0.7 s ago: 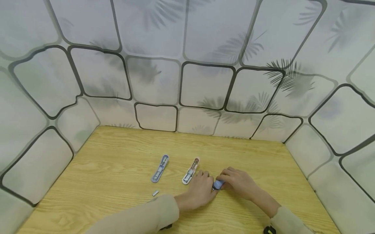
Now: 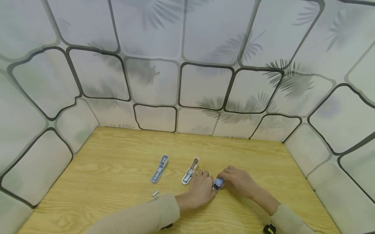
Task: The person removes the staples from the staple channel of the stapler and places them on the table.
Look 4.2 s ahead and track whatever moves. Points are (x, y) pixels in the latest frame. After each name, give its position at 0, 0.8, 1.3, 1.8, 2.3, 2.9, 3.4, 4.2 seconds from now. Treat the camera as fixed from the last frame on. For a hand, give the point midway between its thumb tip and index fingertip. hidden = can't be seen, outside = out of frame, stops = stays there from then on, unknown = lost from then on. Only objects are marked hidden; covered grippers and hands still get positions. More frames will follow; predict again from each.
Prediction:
right hand: (219, 182) (225, 175) (227, 171) (227, 170) (228, 171) (222, 180) (217, 183) (221, 182)

